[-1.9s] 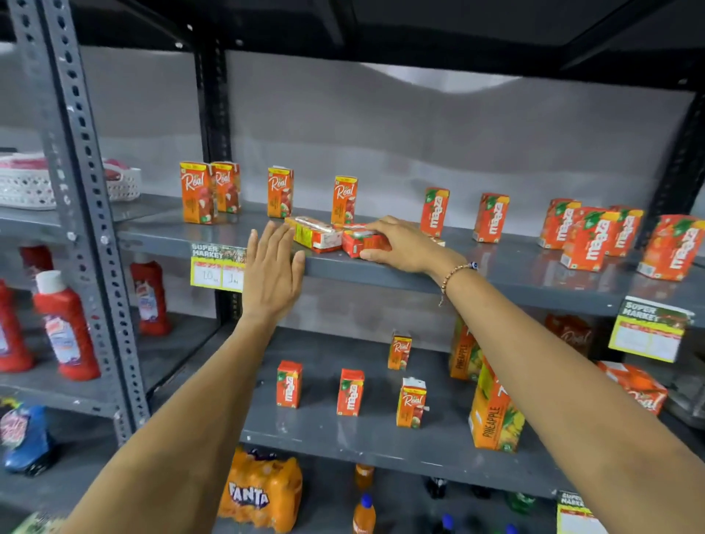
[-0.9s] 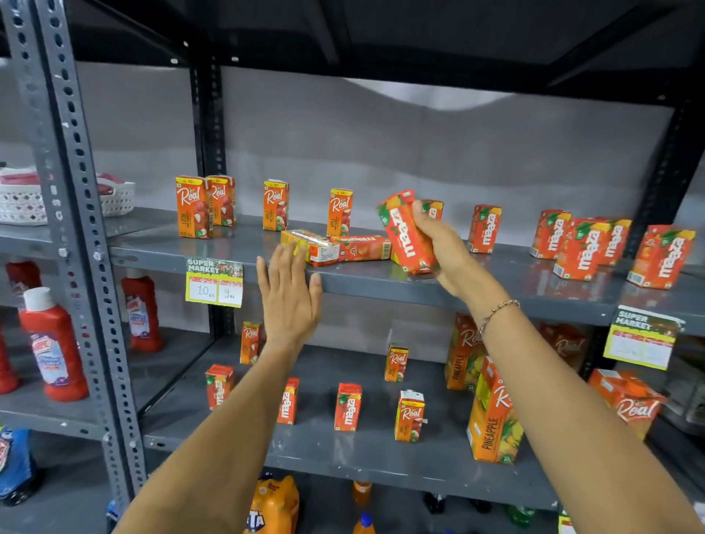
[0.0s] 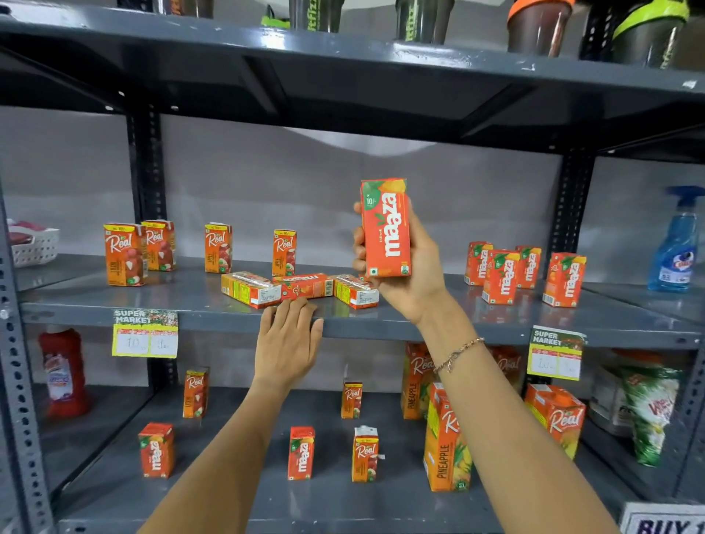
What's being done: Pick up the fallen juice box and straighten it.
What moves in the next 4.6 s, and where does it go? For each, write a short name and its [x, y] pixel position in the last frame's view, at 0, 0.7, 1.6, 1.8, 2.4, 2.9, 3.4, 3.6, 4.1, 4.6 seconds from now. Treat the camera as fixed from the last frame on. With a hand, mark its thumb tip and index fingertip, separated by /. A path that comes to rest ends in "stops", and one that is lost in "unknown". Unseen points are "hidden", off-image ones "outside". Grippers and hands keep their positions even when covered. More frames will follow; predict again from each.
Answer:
red Maaza juice box: [386, 228] [419, 268] [425, 272] stops
red Maaza juice box: [304, 286] [304, 286] [304, 286] [304, 286] [305, 284] [325, 233] [368, 256] [358, 240] [360, 233] [388, 255]
left hand: [316, 317]/[308, 314] [315, 317]/[305, 313] [309, 319]/[296, 313] [301, 317]/[290, 313] [299, 317]/[288, 312] stops
right hand: [399, 209]/[356, 216] [414, 266]/[423, 264] [421, 263]/[420, 266] [336, 260]/[335, 258] [304, 293]/[309, 275] [311, 251]/[338, 230] [388, 224]/[353, 239] [386, 213]/[342, 224] [391, 197]/[335, 216] [376, 245]/[390, 247]

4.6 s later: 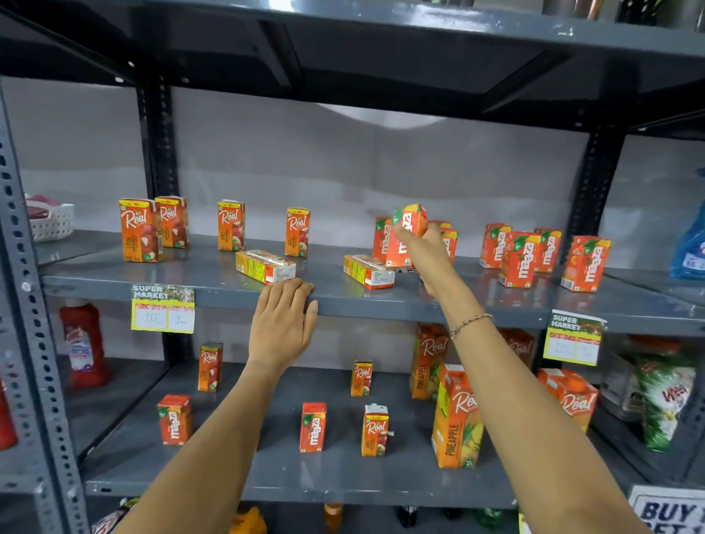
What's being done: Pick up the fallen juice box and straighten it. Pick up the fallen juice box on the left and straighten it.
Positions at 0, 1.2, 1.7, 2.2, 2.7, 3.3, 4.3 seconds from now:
red Maaza juice box: [405, 236] [392, 255] stops
orange Real litchi juice box: [266, 266] [266, 266] [266, 266] [266, 266] [266, 266] [291, 274] [314, 224]
left hand: [312, 301]/[303, 293] [314, 299]/[304, 292] [314, 300]/[304, 292] [310, 302]/[305, 290] [243, 252]/[241, 243] [299, 269]/[277, 259] [283, 202]/[323, 204]
right hand: [393, 225]/[407, 227] [384, 247]/[395, 238] [390, 262]/[410, 238] [329, 297]/[333, 294] [331, 295]/[339, 291] [329, 297]/[339, 294] [331, 293]/[338, 287]

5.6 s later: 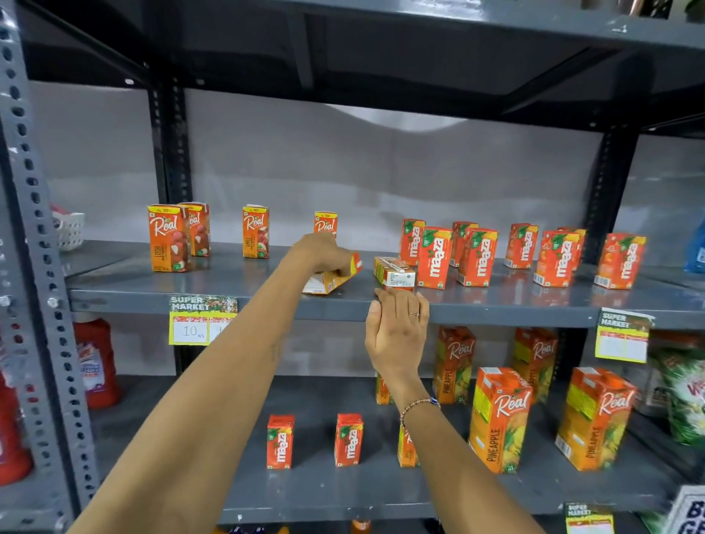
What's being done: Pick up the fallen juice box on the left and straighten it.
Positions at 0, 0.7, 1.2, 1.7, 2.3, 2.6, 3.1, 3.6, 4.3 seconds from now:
orange Real litchi juice box: [333, 275] [370, 221] [321, 226] [258, 240] stops
orange Real litchi juice box: [394, 272] [394, 272] [394, 272] [394, 272] [394, 272] [394, 272] [397, 277] [381, 273] [372, 279]
left hand: [348, 270]/[334, 261] [353, 193]/[401, 199] [348, 221]/[335, 217] [261, 231]/[249, 222] [248, 224]/[233, 219] [360, 233]/[360, 233] [406, 276]/[395, 262] [365, 274]/[399, 249] [374, 287]/[384, 268]
right hand: [381, 299]/[382, 294] [380, 299]/[382, 293] [380, 301]/[381, 295] [381, 300]/[382, 292] [381, 298]/[382, 292] [381, 298]/[381, 295] [379, 300]/[381, 293] [434, 298]/[432, 294] [435, 301]/[434, 294]

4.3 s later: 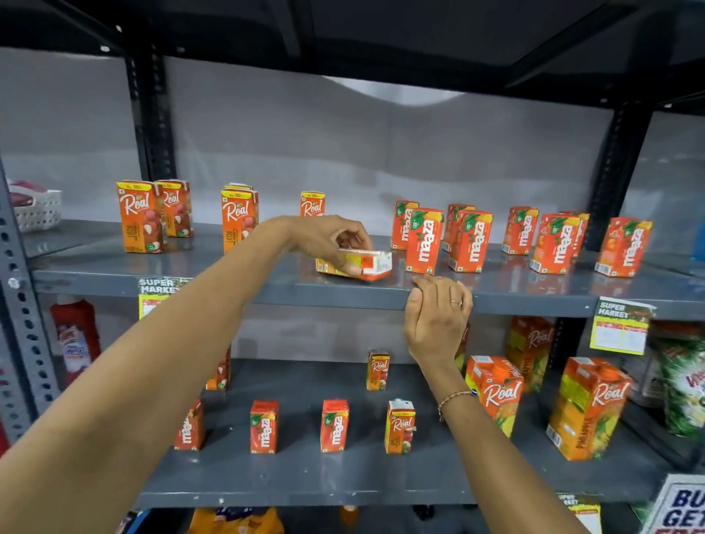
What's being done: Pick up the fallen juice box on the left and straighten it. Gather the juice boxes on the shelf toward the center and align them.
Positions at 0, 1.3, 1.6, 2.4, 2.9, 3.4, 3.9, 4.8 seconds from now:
orange Real litchi juice box: [239, 219] [239, 219] [239, 219] [239, 219] [239, 216] [224, 216] stops
orange Real litchi juice box: [355, 263] [315, 221] [315, 217] [315, 227] [320, 221] [308, 222] stops
left hand: [357, 272]/[369, 252] [313, 201]/[335, 217] [326, 224]/[314, 213] [252, 208]/[235, 195] [262, 238]/[221, 224] [247, 238]/[209, 223] stops
right hand: [422, 287]/[422, 280] [418, 287]/[419, 280] [419, 288]/[420, 280] [339, 234]/[339, 234] [293, 240]/[335, 229] [282, 241]/[323, 228] stops

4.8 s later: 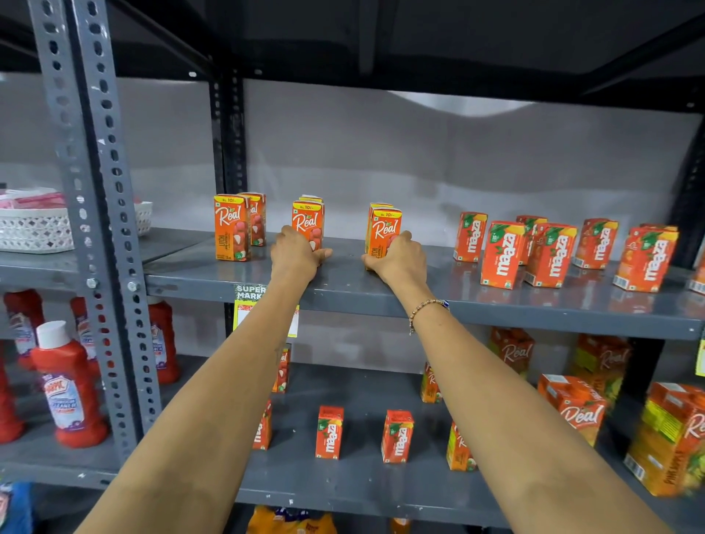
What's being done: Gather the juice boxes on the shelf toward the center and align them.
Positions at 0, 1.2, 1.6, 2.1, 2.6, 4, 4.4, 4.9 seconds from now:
red Maaza juice box: [551, 254] [555, 253] [555, 250] [558, 250] [558, 250] [563, 249] [564, 251] [575, 253]
left hand: [329, 249]/[291, 233] [505, 272]/[478, 255] [527, 274]/[480, 251] [521, 269]/[474, 246] [520, 265]/[474, 242] [515, 273]/[474, 245] [518, 274]/[475, 245] [586, 270]/[544, 254]
right hand: [360, 253]/[398, 237] [540, 269]/[571, 264] [529, 271]/[564, 259] [535, 268]/[568, 255] [537, 268]/[570, 253] [542, 268]/[573, 251] [544, 272]/[576, 257] [629, 274]/[678, 264]

